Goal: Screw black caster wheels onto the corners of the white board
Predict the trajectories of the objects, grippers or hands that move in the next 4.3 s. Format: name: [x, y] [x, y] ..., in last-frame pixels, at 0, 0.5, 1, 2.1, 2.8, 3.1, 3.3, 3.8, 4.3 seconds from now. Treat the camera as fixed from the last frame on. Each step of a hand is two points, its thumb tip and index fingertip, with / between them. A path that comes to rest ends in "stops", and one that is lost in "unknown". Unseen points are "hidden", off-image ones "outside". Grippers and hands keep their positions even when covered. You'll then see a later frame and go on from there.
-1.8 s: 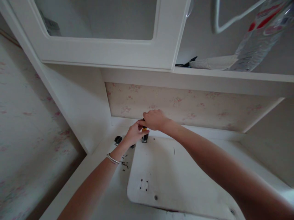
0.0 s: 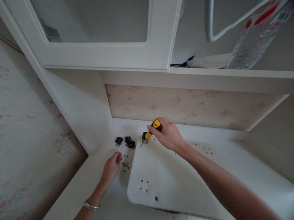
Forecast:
yellow and black screwdriver: [150, 133] [163, 159] [161, 164] [158, 137] [159, 126] [146, 124] [141, 124] [141, 124] [139, 126]
small black screw: hidden [133, 156] [134, 157] [139, 132] [143, 127] [136, 135] [137, 136] [138, 136] [138, 138]
left hand: [122, 157]/[124, 158] [127, 161]/[129, 156] [130, 162]/[131, 156] [135, 162]/[133, 155] [137, 167]/[136, 158] [136, 167]/[137, 159] stops
right hand: [149, 126]/[155, 127] [174, 161]/[175, 153] [169, 172]/[169, 160] [163, 142]/[165, 135] [162, 127]/[165, 124] [147, 120]/[151, 120] [139, 119]/[143, 119] [139, 119]/[143, 118] [138, 121]/[141, 119]

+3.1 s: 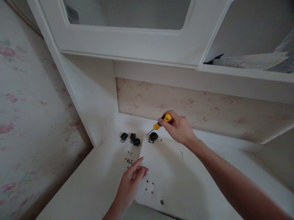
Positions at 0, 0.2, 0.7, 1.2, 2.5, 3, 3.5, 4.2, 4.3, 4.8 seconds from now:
yellow and black screwdriver: [159, 124] [152, 123] [152, 122] [150, 125] [147, 123] [148, 124] [152, 124] stops
small black screw: [147, 134] [147, 135] [148, 135] [148, 137] [148, 140] [148, 141] hidden hidden hidden hidden
left hand: [144, 167]/[144, 158] [143, 168]/[143, 159] [143, 168]/[144, 160] [142, 168]/[143, 160] [140, 145]/[141, 140] [150, 126]/[151, 123] [152, 126]/[151, 122] [154, 128]/[154, 122] [153, 127]/[154, 121] [150, 126]/[153, 120]
right hand: [161, 119]/[164, 119] [151, 117]/[155, 117] [151, 117]/[154, 116] [149, 119]/[152, 118] [144, 115]/[145, 113] [146, 120]/[149, 115] [145, 116]/[152, 114] [148, 119]/[153, 116] [149, 121]/[151, 116] unknown

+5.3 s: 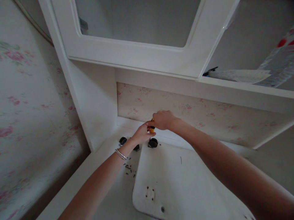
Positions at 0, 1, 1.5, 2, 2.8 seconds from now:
yellow and black screwdriver: [152, 129] [151, 129] [153, 131] [156, 131] [161, 131]
left hand: [155, 133]/[154, 127] [153, 132]/[155, 128] [155, 131]/[156, 127] [140, 146]/[139, 142] [122, 177]/[122, 175]

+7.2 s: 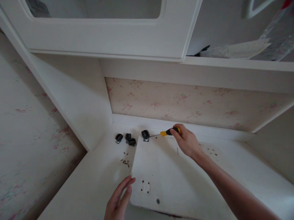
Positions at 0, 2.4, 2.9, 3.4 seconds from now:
yellow and black screwdriver: [165, 133] [155, 124] stops
right hand: [172, 129]/[173, 129] [153, 119]/[156, 114] [153, 119]/[160, 116] [155, 120]/[159, 116]

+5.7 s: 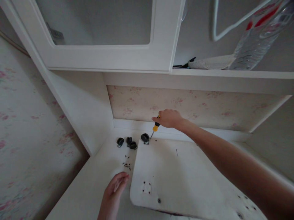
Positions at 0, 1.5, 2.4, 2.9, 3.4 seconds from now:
yellow and black screwdriver: [156, 127] [224, 180] hidden hidden [203, 205]
black caster wheel: [120, 142] [123, 140] [153, 183] [152, 186] [153, 186]
left hand: [126, 177]/[127, 176] [121, 143]/[118, 142] [148, 188]/[147, 192] [147, 190]/[146, 193] [146, 189]/[148, 189]
right hand: [153, 118]/[161, 119] [242, 176]/[238, 180] unknown

